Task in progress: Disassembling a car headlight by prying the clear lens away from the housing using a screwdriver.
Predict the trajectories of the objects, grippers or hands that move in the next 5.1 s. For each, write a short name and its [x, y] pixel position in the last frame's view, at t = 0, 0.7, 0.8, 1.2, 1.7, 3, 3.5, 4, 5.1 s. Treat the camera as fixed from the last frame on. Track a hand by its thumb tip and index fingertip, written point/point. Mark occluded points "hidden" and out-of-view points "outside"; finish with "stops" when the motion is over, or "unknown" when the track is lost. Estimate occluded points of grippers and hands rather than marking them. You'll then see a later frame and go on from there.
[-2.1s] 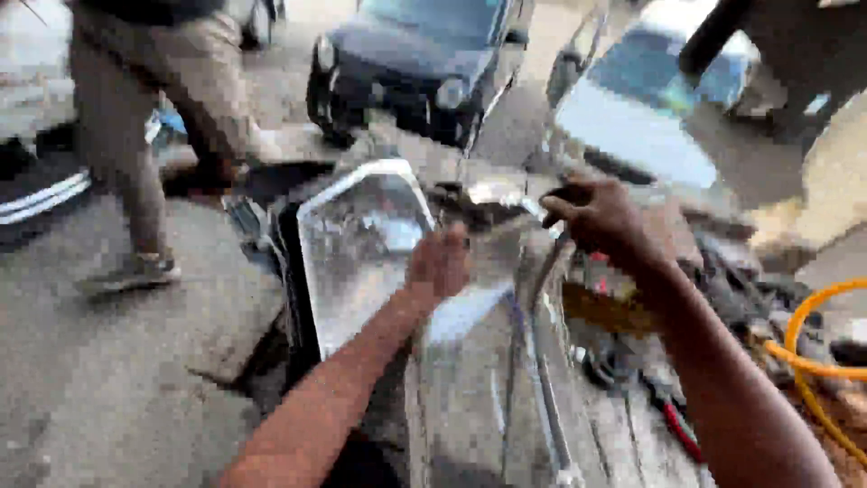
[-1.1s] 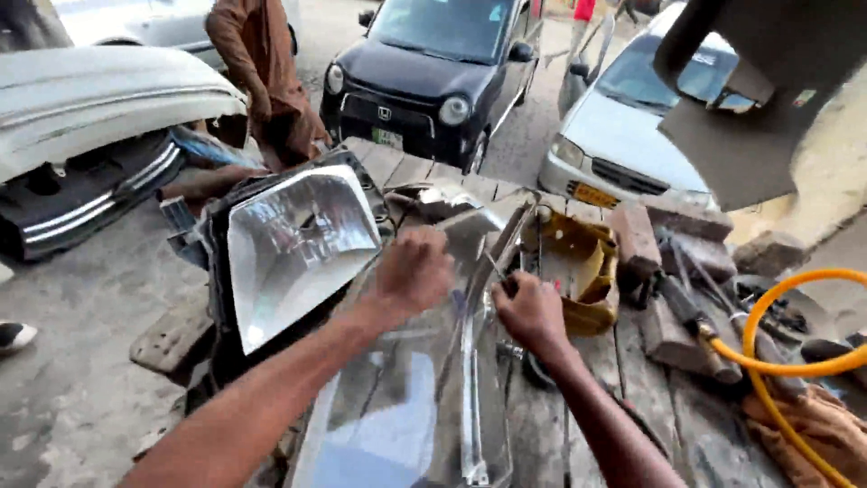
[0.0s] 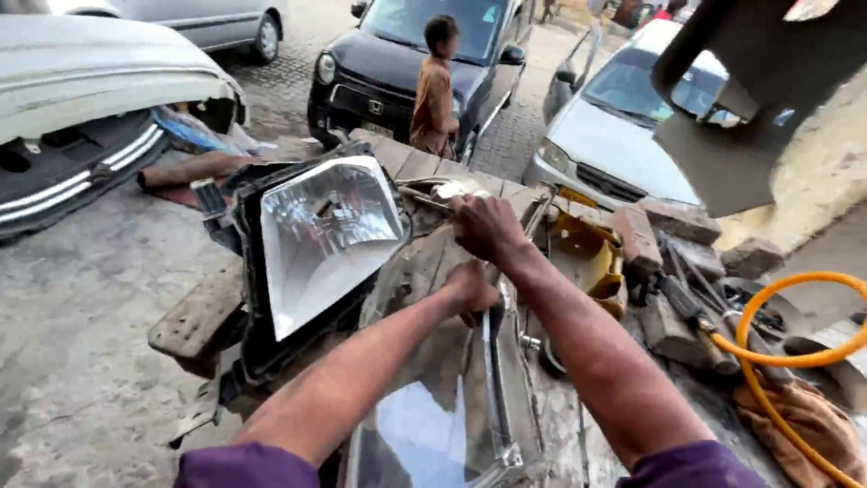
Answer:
clear plastic headlight lens: [440, 369] [455, 367] [456, 366] [456, 370] [451, 371] [460, 350] [467, 351] [460, 353] [465, 362]
long chrome trim strip: [493, 323] [505, 321] [506, 321] [506, 318] [501, 315] [506, 309] [509, 310] [508, 315] [505, 308]
red-handled screwdriver: [454, 210] [455, 229] [456, 229] [450, 230] [450, 228] [567, 225] [574, 223] [571, 222] [555, 221]
left hand: [486, 292]/[484, 297] [538, 293]/[502, 290] [538, 288]/[504, 289] [521, 294]/[497, 295] [502, 349]/[500, 359] [527, 242]/[522, 244] [518, 256]/[519, 258] [513, 289]/[507, 295] [524, 308]/[500, 306]
right hand: [456, 219]/[463, 218] [433, 245]/[439, 238] [434, 246]/[440, 239] [434, 243]/[436, 240] [437, 242]/[436, 235] [555, 182]/[548, 194] [558, 183]/[551, 195] [556, 181]/[550, 194] [545, 182]/[538, 196]

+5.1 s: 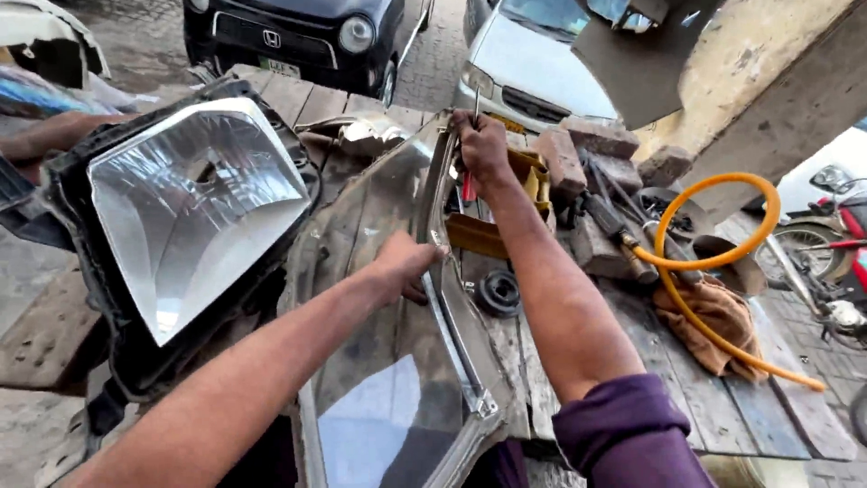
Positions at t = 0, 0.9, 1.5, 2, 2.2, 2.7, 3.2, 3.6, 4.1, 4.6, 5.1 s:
clear plastic headlight lens: [393, 319] [393, 305] [386, 300] [380, 303] [382, 303] [388, 308] [396, 324] [399, 322] [396, 323] [392, 319] [393, 309]
red-handled screwdriver: [471, 152] [471, 155] [462, 153] [457, 155] [458, 153] [463, 168] [466, 167] [462, 174] [452, 189] stops
left hand: [445, 253]/[422, 253] [479, 409]/[494, 389] [481, 394]/[487, 383] [476, 394]/[480, 399] [484, 394]/[495, 396] [468, 402]/[483, 403] [464, 316]/[460, 324] [441, 270]/[425, 266] [453, 269]/[435, 264] [461, 270]/[443, 263] [466, 319]/[437, 307]
right hand: [455, 107]/[450, 124] [459, 113]/[448, 123] [449, 110]/[440, 121] [443, 110]/[433, 120] [445, 113]/[435, 120] [449, 122]/[442, 134] [449, 117]/[445, 133] [449, 119]/[443, 132] [423, 137]/[432, 133] [433, 147]/[440, 135] [434, 137]/[436, 123]

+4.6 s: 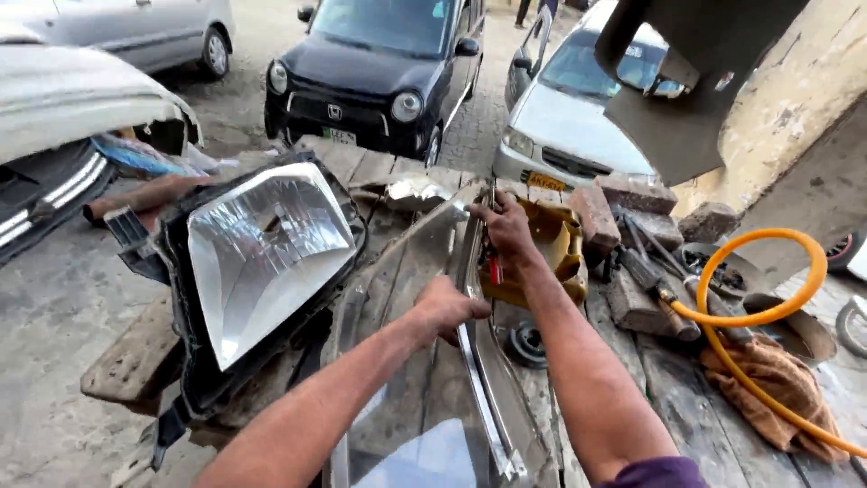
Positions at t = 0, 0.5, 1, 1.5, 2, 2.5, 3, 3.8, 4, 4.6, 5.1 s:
left hand: [493, 318]/[477, 311] [497, 365]/[470, 354] [493, 356]/[473, 356] [477, 301]/[452, 305] [478, 314]/[455, 305] [482, 321]/[461, 307] [479, 319]/[457, 307] [453, 287]/[448, 294] [448, 292]/[459, 300] [465, 282]/[457, 287] [486, 322]/[463, 310]
right hand: [470, 205]/[477, 194] [471, 196]/[474, 184] [458, 193]/[458, 186] [466, 195]/[467, 189] [456, 208]/[463, 188] [457, 212]/[467, 183] [455, 206]/[467, 183] [456, 209]/[465, 194] [456, 205]/[463, 192] [457, 206]/[470, 187] [457, 207]/[472, 186]

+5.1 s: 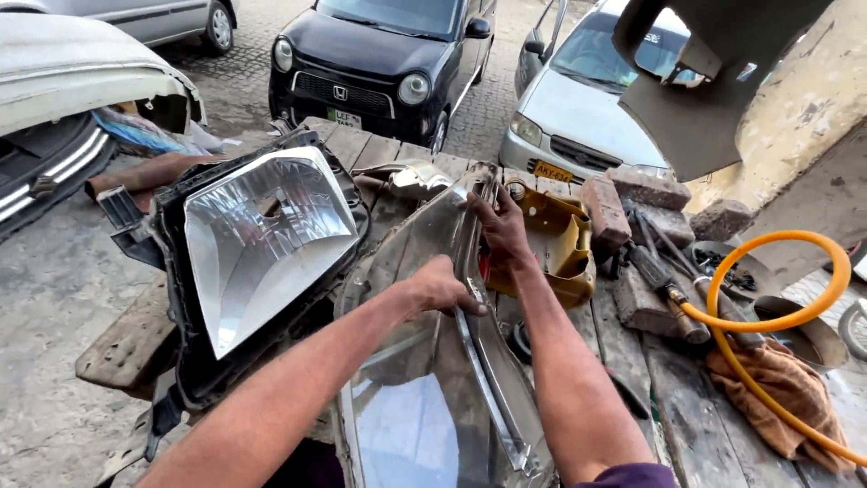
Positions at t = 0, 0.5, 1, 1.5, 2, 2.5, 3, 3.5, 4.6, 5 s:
long chrome trim strip: [466, 291] [465, 296] [464, 295] [463, 297] [458, 298] [438, 282] [399, 295] [382, 301] [379, 284] [374, 287]
red-handled screwdriver: [488, 244] [487, 243] [486, 248] [485, 248] [484, 249] [483, 249] [516, 235] [465, 363] [454, 373] [454, 348]
left hand: [489, 317]/[465, 302] [482, 319]/[463, 299] [482, 314]/[467, 302] [486, 315]/[478, 307] [456, 277]/[457, 278] [424, 251]/[426, 264] [401, 223]/[407, 212] [398, 227]/[398, 218] [393, 228]/[404, 236] [393, 226]/[402, 221]
right hand: [463, 196]/[479, 174] [468, 197]/[483, 172] [469, 198]/[484, 171] [467, 189]/[478, 172] [473, 190]/[478, 178] [477, 180]/[478, 177] [503, 175]/[502, 179] [425, 396]/[422, 387] [427, 376]/[429, 386] [437, 360]/[438, 361]

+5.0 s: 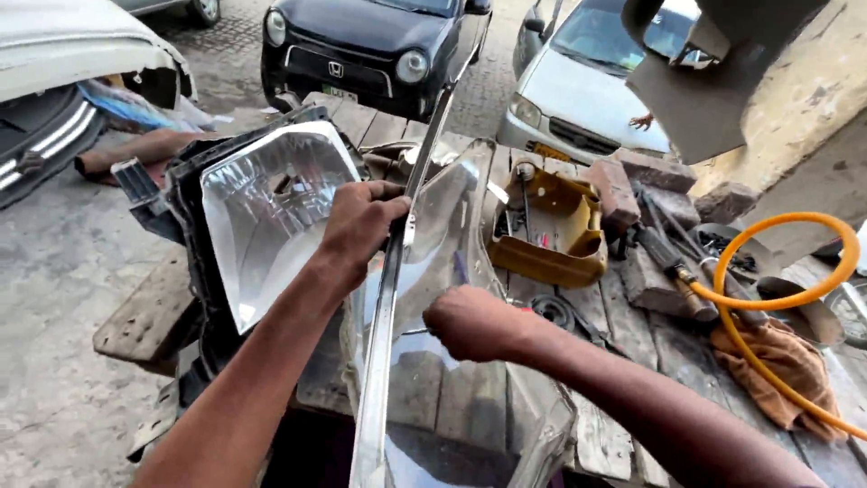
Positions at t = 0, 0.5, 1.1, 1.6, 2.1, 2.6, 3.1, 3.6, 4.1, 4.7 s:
clear plastic headlight lens: [447, 319] [447, 319] [447, 319] [447, 319] [447, 319] [439, 312] [434, 304] [440, 208] [455, 188] [514, 202]
long chrome trim strip: [392, 264] [392, 266] [394, 247] [501, 185] [539, 198] [543, 211] [546, 219] stops
red-handled screwdriver: [467, 325] [469, 361] [562, 199] [562, 224] [580, 212] [587, 214] [585, 207] [549, 256] [558, 250] [479, 247]
left hand: [413, 203]/[420, 198] [412, 206]/[419, 205] [412, 202]/[416, 198] [478, 138]/[481, 146] [396, 192]/[392, 186] [407, 228]/[406, 224] [416, 208]/[406, 218] [386, 44]/[394, 19] outside outside
right hand: [451, 337]/[452, 338] [452, 377]/[444, 362] [535, 211]/[544, 210] [484, 200]/[497, 199] [526, 184]/[551, 197] [551, 176]/[558, 188] [563, 134]/[546, 151] [557, 174]/[527, 196] [567, 165]/[536, 202] [462, 197]/[461, 220]

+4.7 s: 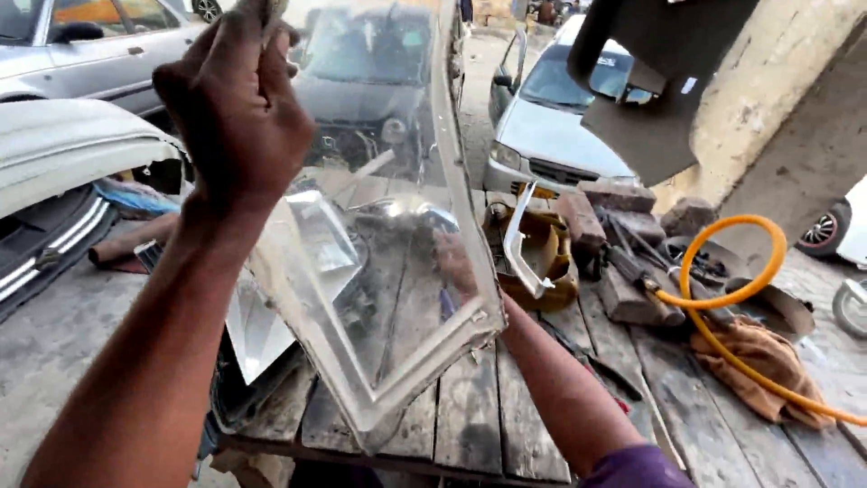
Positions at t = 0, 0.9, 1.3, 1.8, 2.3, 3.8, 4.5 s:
clear plastic headlight lens: [373, 203] [374, 223] [400, 217] [409, 255] [410, 252] [444, 253] [467, 224]
red-handled screwdriver: [458, 278] [459, 301] [459, 301] [459, 301] [459, 301] hidden hidden
left hand: [269, 26]/[280, 15] [289, 65]/[295, 55] [344, 95]/[334, 71] [454, 123]/[458, 136] [412, 98]/[421, 119] [475, 120]/[461, 153] [463, 79]/[462, 102]
right hand: [437, 236]/[439, 256] [468, 242]/[451, 190] [469, 218]/[465, 135] [457, 214]/[445, 139] [490, 147]/[509, 141] [574, 156]/[529, 196] [582, 159]/[528, 177]

